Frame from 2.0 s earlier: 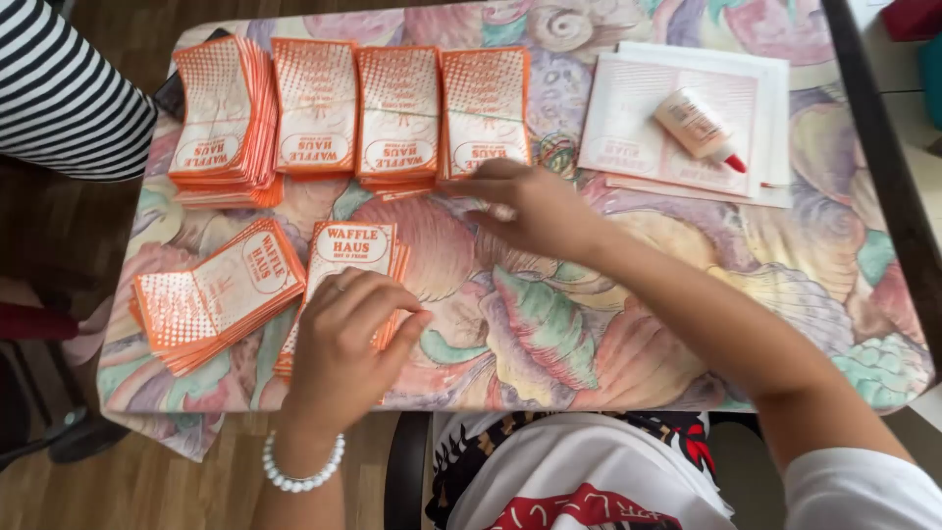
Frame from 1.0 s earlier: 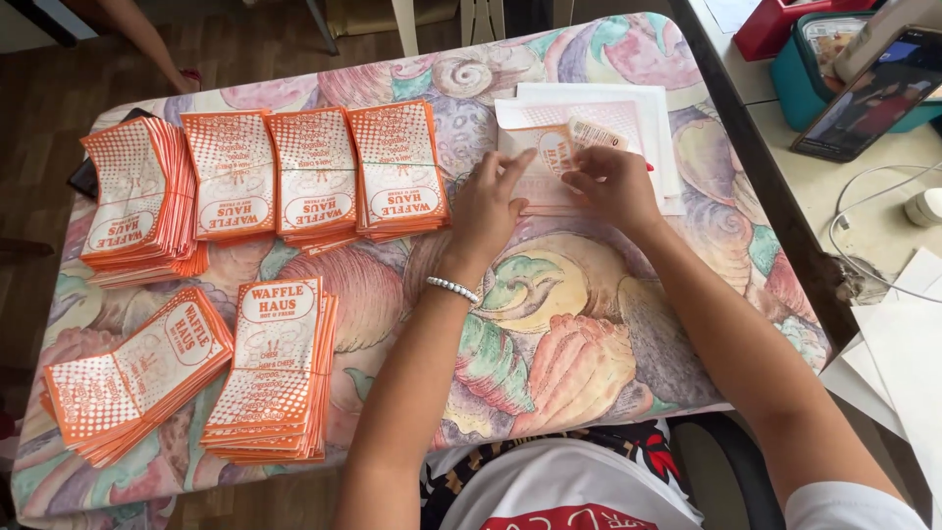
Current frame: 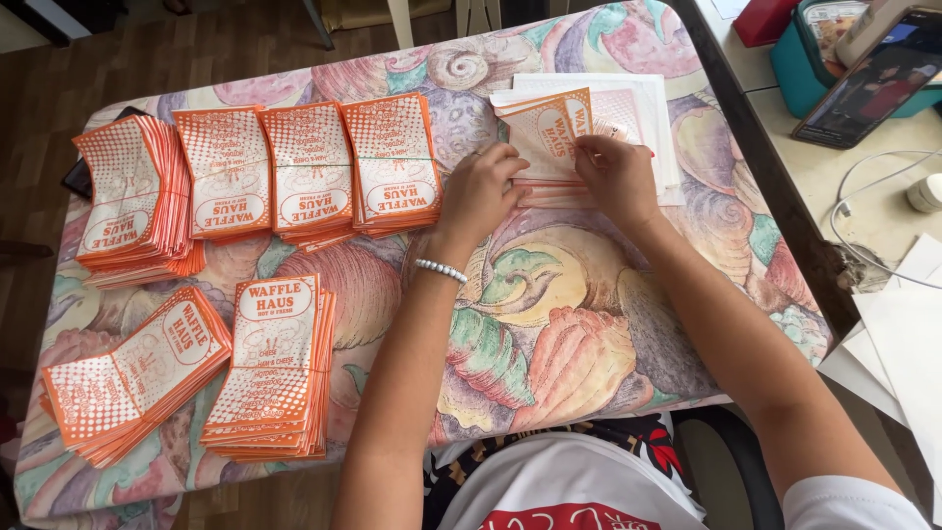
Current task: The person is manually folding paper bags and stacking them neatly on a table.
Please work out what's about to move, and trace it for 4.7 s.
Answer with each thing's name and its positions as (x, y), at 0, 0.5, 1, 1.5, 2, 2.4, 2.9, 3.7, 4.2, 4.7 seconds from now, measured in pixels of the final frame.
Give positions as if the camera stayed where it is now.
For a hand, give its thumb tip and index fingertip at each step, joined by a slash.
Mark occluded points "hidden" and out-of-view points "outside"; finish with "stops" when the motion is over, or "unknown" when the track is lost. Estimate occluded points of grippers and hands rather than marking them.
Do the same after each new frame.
bunch of printed Waffle Haus paper sheets: (559, 140) (556, 140) (554, 142) (554, 141) (554, 134) (555, 142) (567, 141) (568, 137) (570, 164) (570, 181)
blank white paper sheet: hidden hidden hidden hidden (538, 262) (528, 376) stops
left hand: (526, 190)/(526, 170) (528, 179)/(531, 185) (531, 165)/(532, 153) (534, 168)/(538, 166) (540, 359)/(555, 366) (550, 234)/(541, 222) (535, 226)/(537, 196) (535, 178)/(530, 178) (505, 116)/(471, 144) (507, 169)/(483, 157)
right hand: (578, 150)/(577, 143) (571, 158)/(561, 154) (568, 170)/(566, 155) (577, 158)/(580, 146) (589, 152)/(579, 143) (580, 156)/(573, 145) (583, 153)/(574, 143) (567, 164)/(566, 155) (563, 204)/(558, 197) (572, 198)/(573, 186)

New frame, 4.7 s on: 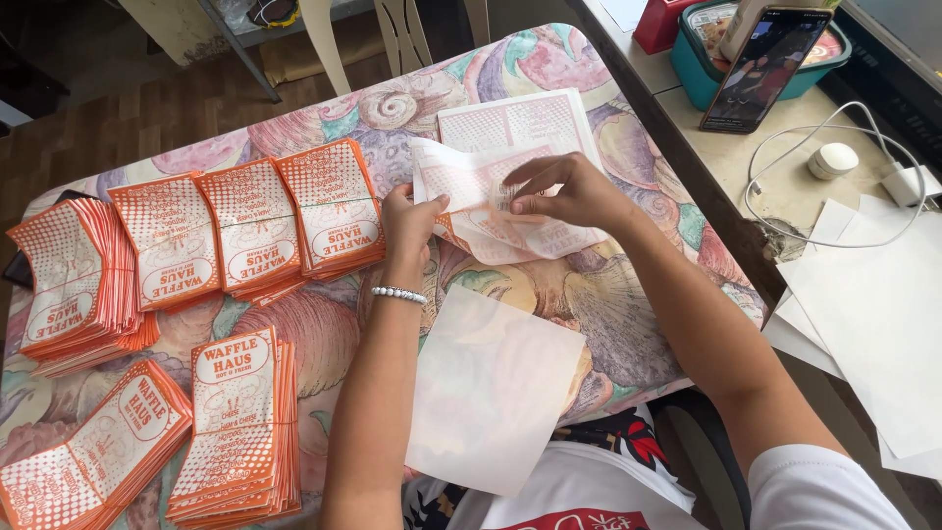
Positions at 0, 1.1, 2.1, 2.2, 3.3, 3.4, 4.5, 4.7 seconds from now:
bunch of printed Waffle Haus paper sheets: (503, 199) (425, 235) (428, 251) (424, 255) (425, 265) (423, 265) (435, 260) (435, 260)
blank white paper sheet: (490, 389) (485, 401) (866, 386) (866, 386) hidden hidden hidden hidden
left hand: (448, 194)/(424, 186) (372, 255)/(358, 242) (383, 267)/(380, 249) (381, 273)/(376, 255) (332, 293)/(326, 268) (329, 293)/(325, 270) (344, 295)/(329, 266) (337, 294)/(325, 263)
right hand: (505, 214)/(505, 203) (546, 332)/(555, 293) unknown

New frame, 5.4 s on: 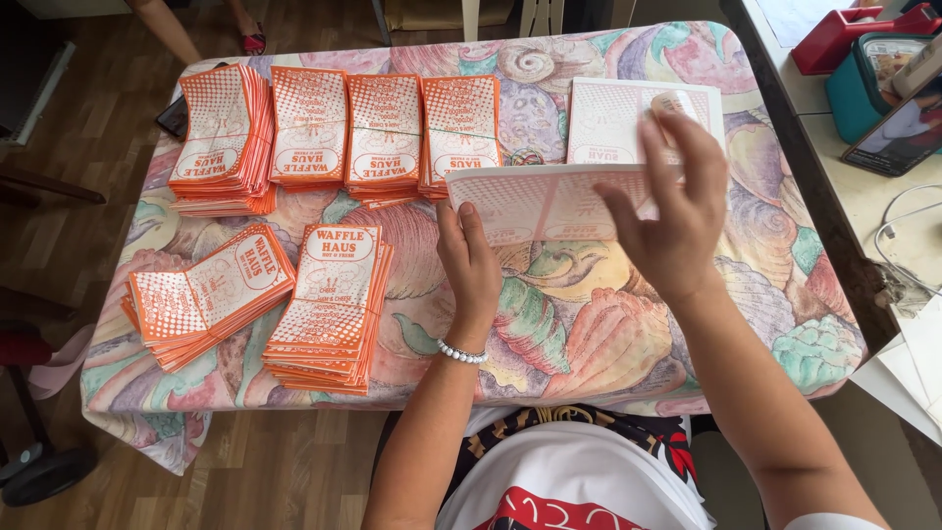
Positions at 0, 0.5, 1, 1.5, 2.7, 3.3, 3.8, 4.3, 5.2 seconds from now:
bunch of printed Waffle Haus paper sheets: (552, 206) (552, 200) (565, 201) (557, 199) (585, 297) (581, 306) stops
left hand: (465, 215)/(461, 191) (464, 208)/(471, 199) (470, 211)/(461, 182) (471, 213)/(469, 193) (477, 288)/(490, 284) (486, 252)/(497, 245) (486, 256)/(501, 253) (493, 262)/(507, 263) (493, 259)/(501, 259)
right hand: (598, 177)/(647, 123) (606, 198)/(679, 106) (612, 198)/(683, 115) (603, 169)/(653, 112) (584, 210)/(580, 212) (563, 236)/(558, 231) (574, 241)/(570, 246) (570, 254)/(574, 260) (564, 257)/(541, 252)

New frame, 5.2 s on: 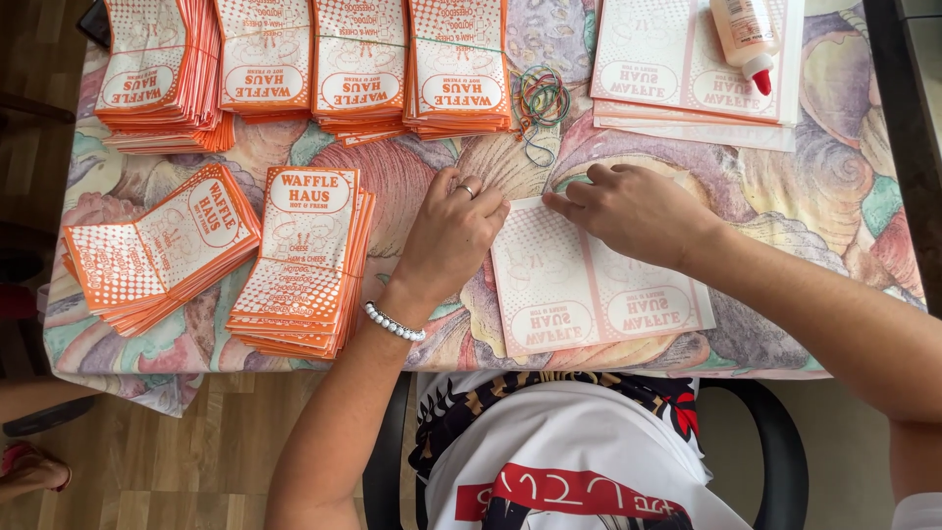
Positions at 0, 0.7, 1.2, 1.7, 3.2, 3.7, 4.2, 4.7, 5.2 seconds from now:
left hand: (498, 210)/(508, 208) (477, 215)/(490, 210) (530, 233)/(545, 196) (533, 237)/(540, 192) (558, 236)/(578, 195) (563, 237)/(587, 194) (569, 232)/(609, 184) (573, 235)/(608, 188) (595, 206)/(602, 194)
right hand: (585, 209)/(557, 201) (588, 207)/(550, 203) (584, 204)/(571, 201) (598, 202)/(598, 199) (641, 196)/(649, 200) (641, 199)/(642, 199) (668, 190)/(677, 191) (669, 190)/(649, 187) (702, 190)/(674, 183)

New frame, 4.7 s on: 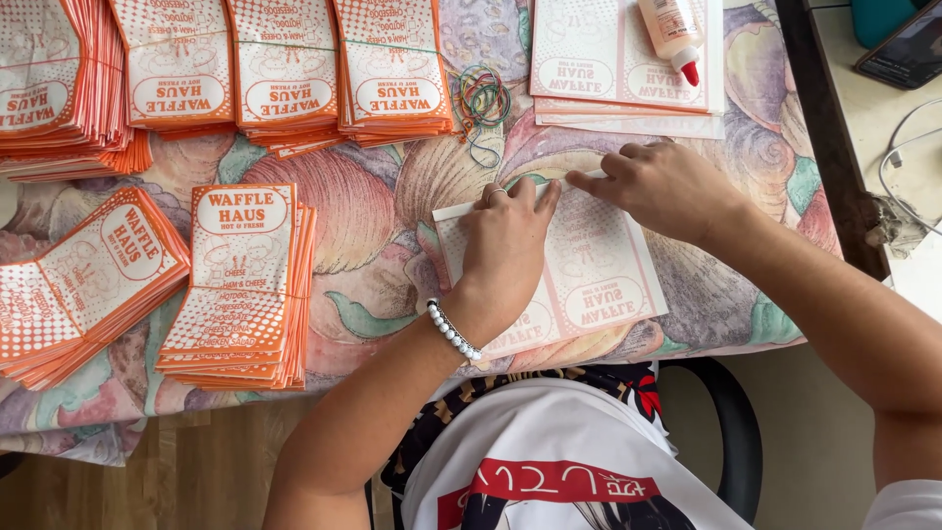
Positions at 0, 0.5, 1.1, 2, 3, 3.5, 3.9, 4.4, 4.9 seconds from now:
bunch of printed Waffle Haus paper sheets: (548, 266) (548, 265) (563, 275) (525, 300) stops
left hand: (522, 235)/(552, 187) (540, 205)/(546, 192) (549, 190)/(542, 183) (441, 257)/(444, 216) (451, 254)/(447, 206) (449, 254)/(443, 211) (449, 255)/(442, 210) (450, 253)/(451, 205) (455, 238)/(458, 204)
right hand: (609, 185)/(590, 183) (640, 182)/(614, 177) (628, 167)/(609, 140) (457, 203)/(451, 193) (464, 206)/(455, 203) (480, 215)/(480, 220) (486, 214)/(498, 222) (484, 213)/(483, 214) (532, 212)/(531, 217)

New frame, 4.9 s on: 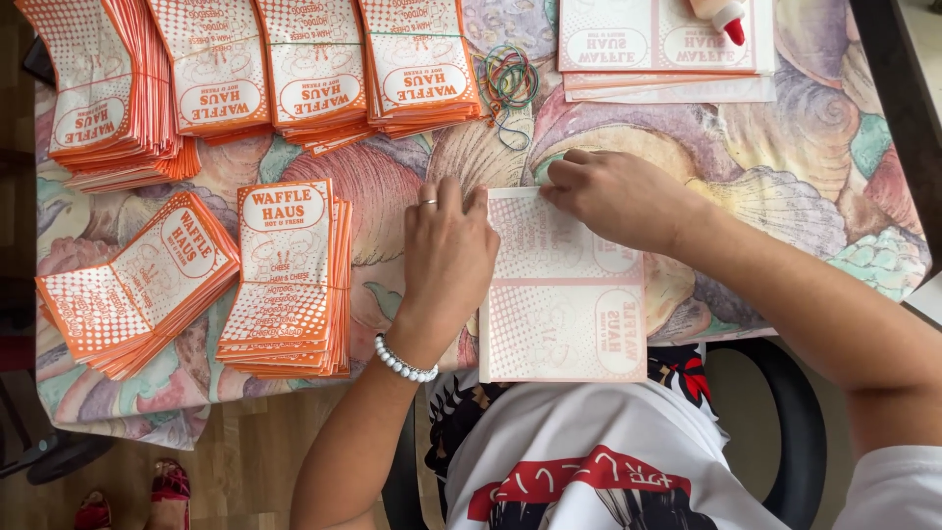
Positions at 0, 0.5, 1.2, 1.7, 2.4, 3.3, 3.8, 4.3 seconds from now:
bunch of printed Waffle Haus paper sheets: (564, 283) (564, 284) (563, 283) (562, 284) (563, 284) (561, 283) (575, 285) (551, 75)
left hand: (483, 224)/(485, 190) (522, 232)/(536, 179) (536, 233)/(552, 188) (547, 236)/(559, 188) (549, 235)/(570, 188) (544, 217)/(557, 193) (541, 198)/(528, 193) (449, 113)/(410, 73)
right hand: (560, 193)/(560, 199) (594, 196)/(589, 198) (587, 197)/(581, 194) (636, 204)/(631, 204) (637, 203)/(617, 201) (676, 202)/(641, 199) (684, 186)/(669, 129) (589, 70)/(613, 15)

